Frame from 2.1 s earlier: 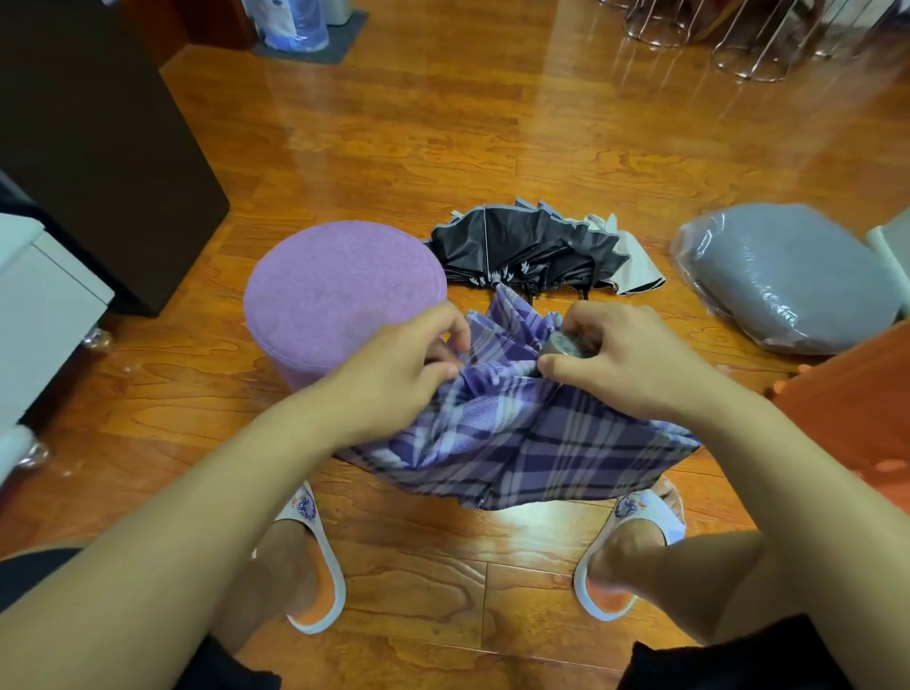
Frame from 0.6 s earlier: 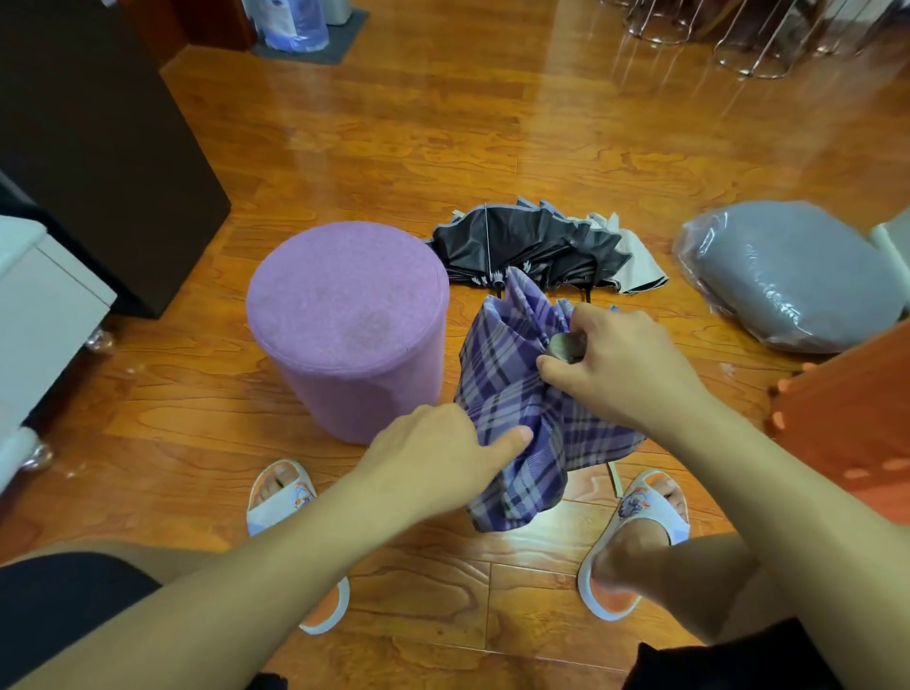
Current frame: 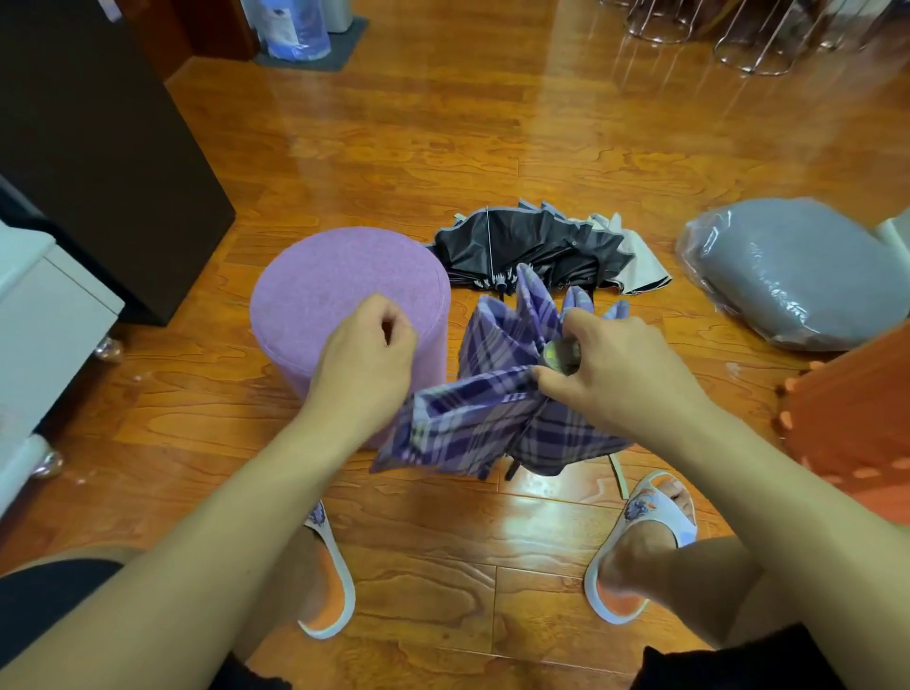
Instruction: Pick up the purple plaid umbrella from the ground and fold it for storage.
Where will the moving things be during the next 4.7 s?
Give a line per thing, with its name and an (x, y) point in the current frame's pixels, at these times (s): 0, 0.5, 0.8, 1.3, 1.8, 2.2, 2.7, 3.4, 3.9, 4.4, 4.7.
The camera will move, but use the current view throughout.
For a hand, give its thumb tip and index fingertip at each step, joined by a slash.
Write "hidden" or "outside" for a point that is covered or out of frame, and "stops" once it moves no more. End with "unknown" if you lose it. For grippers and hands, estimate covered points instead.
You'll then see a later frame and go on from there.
purple plaid umbrella: (515, 391) (515, 397) (516, 397) (507, 395) (511, 402) (516, 393) (515, 394) (532, 400) (519, 403) (488, 415) (513, 421)
left hand: (402, 320)/(399, 337) (476, 417)/(470, 398) (447, 432)/(434, 407) (404, 371)/(415, 375) (422, 442)/(421, 427) (418, 371)/(419, 375) (410, 332)/(412, 310) (468, 400)/(471, 392) (421, 381)/(421, 367) (400, 315)/(411, 305) (413, 408)/(428, 358)
right hand: (532, 365)/(577, 356) (533, 363)/(573, 350) (543, 358)/(583, 348) (534, 363)/(575, 355) (538, 369)/(580, 360) (552, 364)/(593, 348) (564, 355)/(607, 346) (561, 355)/(586, 346) (561, 353)/(591, 349) (550, 401)/(557, 373) (592, 375)/(578, 357)

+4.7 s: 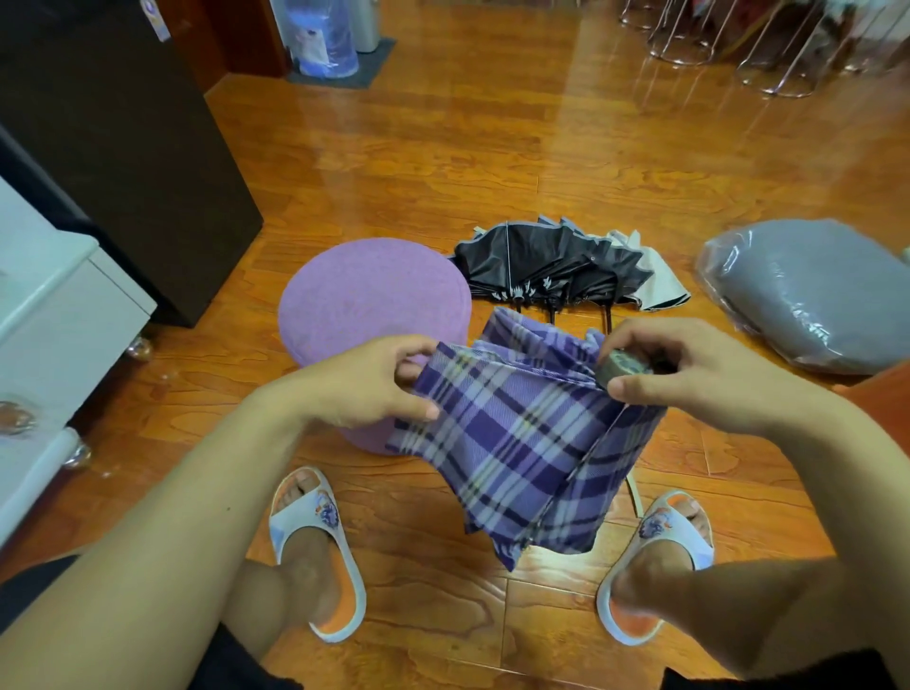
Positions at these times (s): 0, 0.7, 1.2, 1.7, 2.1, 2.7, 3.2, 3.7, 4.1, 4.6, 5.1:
purple plaid umbrella: (535, 430) (545, 436) (577, 428) (584, 367) (571, 377) (562, 371) (540, 404) (498, 395) (462, 412) (464, 418) (454, 419)
left hand: (436, 413)/(451, 366) (462, 362)/(456, 382) (458, 364)/(430, 383) (470, 393)/(480, 399) (442, 365)/(447, 378) (509, 435)/(511, 448) (560, 423)/(539, 340) (531, 441)/(501, 349) (462, 420)/(487, 367) (462, 426)/(486, 365) (439, 437)/(465, 374)
right hand: (616, 386)/(601, 369) (615, 391)/(610, 380) (620, 348)/(632, 371) (679, 307)/(694, 316) (668, 308)/(681, 315) (650, 306)/(670, 328) (560, 331)/(592, 359) (565, 388)/(546, 361) (555, 409)/(539, 378) (557, 402)/(551, 388) (551, 373)/(560, 407)

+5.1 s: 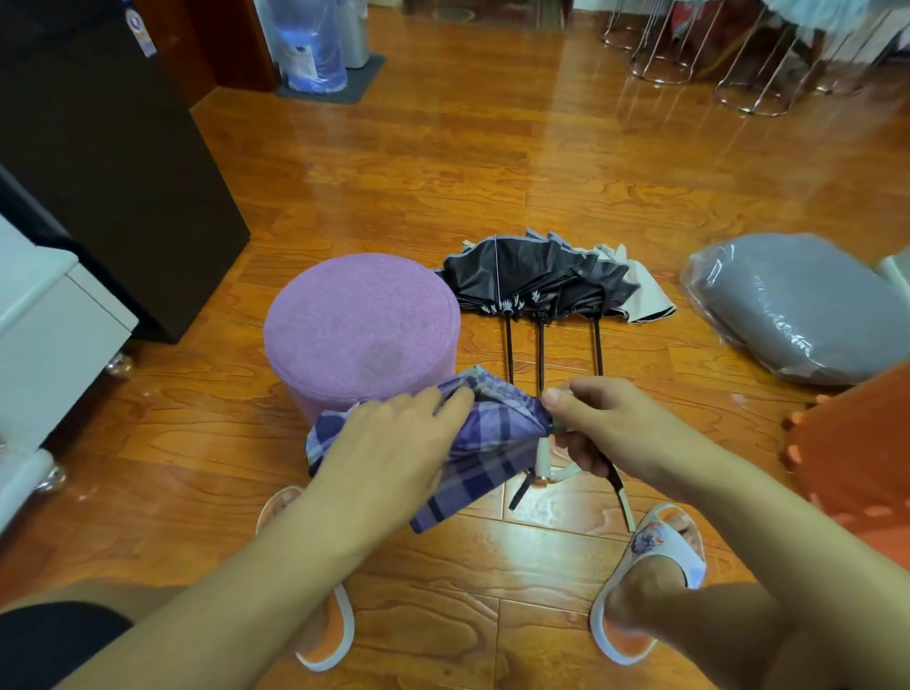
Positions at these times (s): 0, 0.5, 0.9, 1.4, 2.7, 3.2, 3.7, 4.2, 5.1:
purple plaid umbrella: (444, 441) (452, 447) (437, 440) (480, 483) (383, 347) (433, 394) (423, 407) (428, 407) (433, 385)
left hand: (429, 459)/(454, 394) (479, 476)/(473, 364) (445, 473)/(455, 415) (522, 453)/(521, 455) (352, 298)/(393, 303) (357, 317)/(443, 343) (417, 375)/(421, 369) (417, 380)/(418, 372) (418, 358)/(422, 330)
right hand: (541, 394)/(550, 428) (535, 438)/(516, 400) (539, 403)/(530, 430) (553, 364)/(543, 314) (551, 391)/(562, 410) (616, 368)/(612, 380) (636, 327)/(624, 351) (655, 343)/(648, 326) (578, 421)/(597, 422)

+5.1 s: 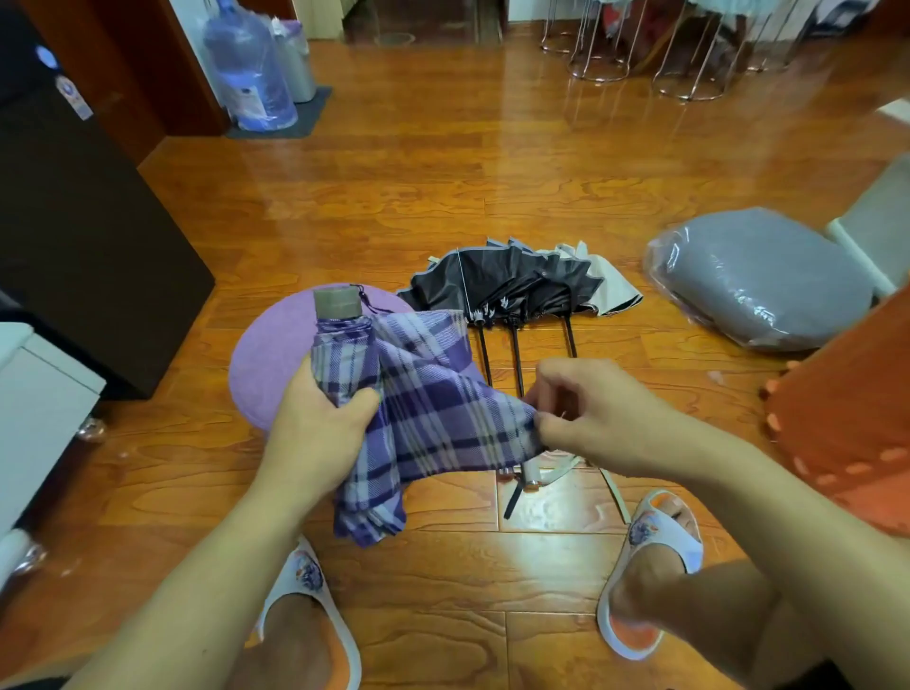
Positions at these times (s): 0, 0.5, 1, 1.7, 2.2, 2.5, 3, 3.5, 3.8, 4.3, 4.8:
purple plaid umbrella: (387, 413) (441, 512) (489, 506) (476, 409) (484, 453) (485, 459) (480, 495) (482, 551) (490, 515) (447, 508) (447, 518)
left hand: (372, 387)/(372, 359) (425, 476)/(446, 449) (448, 468)/(443, 402) (472, 446)/(452, 385) (418, 425)/(430, 420) (403, 455)/(424, 428) (396, 408)/(410, 407) (433, 442)/(430, 441) (452, 455)/(445, 437) (459, 514)/(446, 472) (441, 519)/(457, 499)
right hand: (533, 427)/(550, 427) (506, 388)/(482, 343) (480, 415)/(503, 413) (530, 339)/(520, 351) (506, 371)/(533, 374) (511, 382)/(534, 384) (497, 437)/(512, 431) (534, 445)/(510, 429) (518, 411)/(527, 424) (514, 447)/(489, 414) (505, 453)/(480, 422)

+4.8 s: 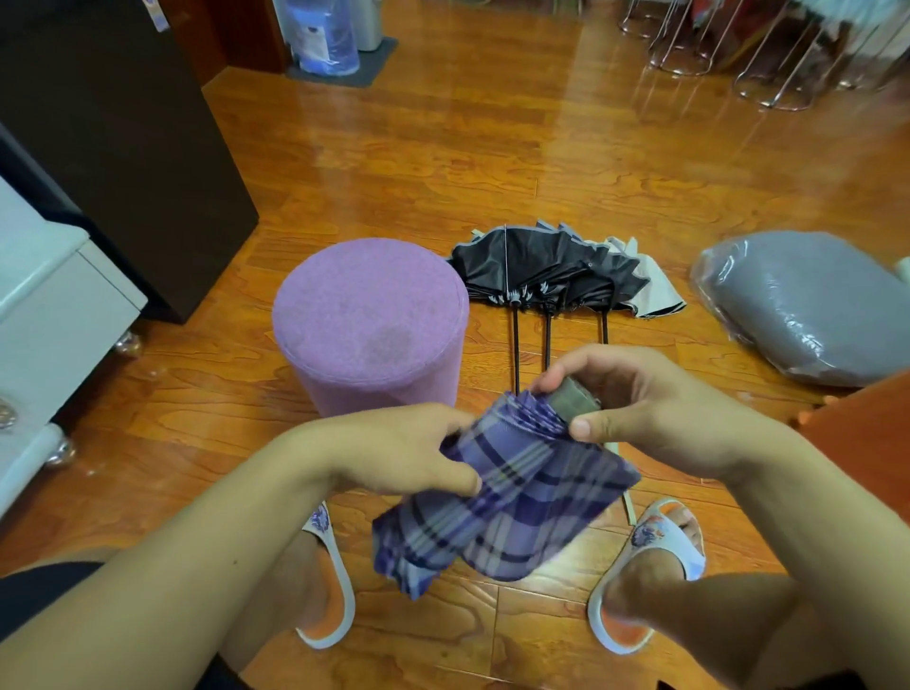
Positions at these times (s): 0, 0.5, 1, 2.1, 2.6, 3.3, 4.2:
purple plaid umbrella: (491, 481) (496, 465) (474, 489) (544, 418) (530, 448) (477, 367) (483, 344)
left hand: (481, 482)/(496, 465) (490, 467)/(477, 443) (499, 494)/(514, 460) (484, 348)/(416, 296) (485, 456)/(494, 419) (415, 394)/(426, 354) (432, 372)/(425, 378)
right hand: (566, 426)/(540, 392) (564, 363)/(557, 389) (585, 406)/(554, 373) (548, 417)/(520, 362) (572, 400)/(548, 370) (581, 397)/(571, 414) (689, 313)/(669, 323)

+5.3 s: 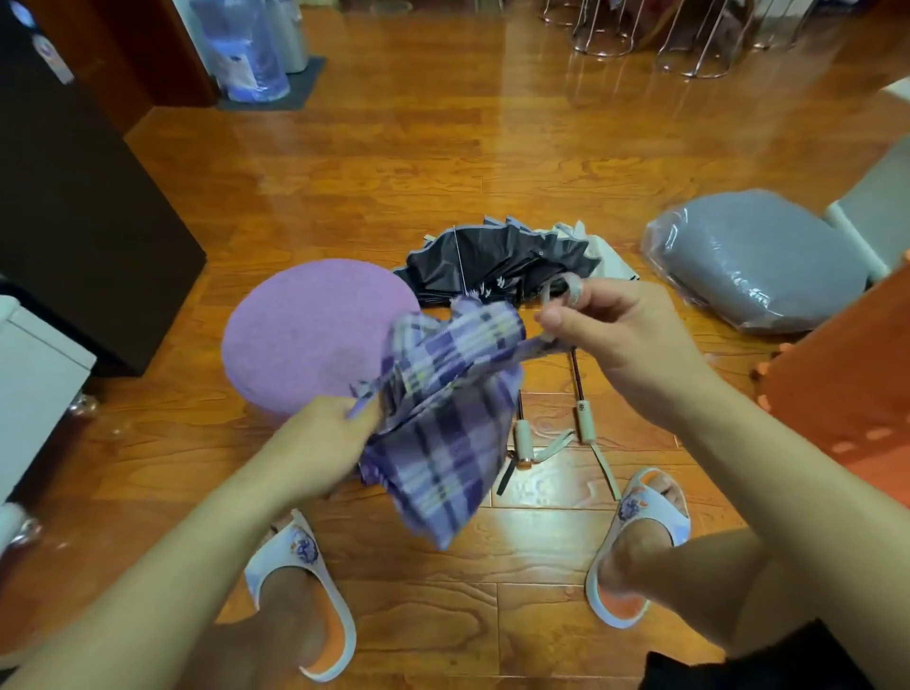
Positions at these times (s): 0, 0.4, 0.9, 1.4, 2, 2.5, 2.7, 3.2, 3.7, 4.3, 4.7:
purple plaid umbrella: (441, 401) (480, 497) (473, 475) (433, 344) (460, 434) (451, 459) (468, 449) (469, 466) (465, 450) (460, 425) (455, 413)
left hand: (386, 386)/(359, 444) (447, 470)/(449, 440) (391, 403)/(398, 438) (380, 359)/(400, 374) (411, 431)/(422, 405) (422, 442)/(407, 437) (444, 456)/(429, 436) (456, 464)/(430, 444) (418, 443)/(422, 429) (441, 453)/(426, 384) (442, 455)/(424, 373)
right hand: (539, 316)/(545, 329) (566, 272)/(571, 306) (583, 297)/(571, 318) (546, 346)/(534, 372) (499, 424)/(485, 381) (506, 462)/(496, 425) (519, 438)/(516, 425) (513, 470)/(516, 445) (521, 460)/(517, 432) (519, 419)/(521, 398) (517, 440)/(519, 403)

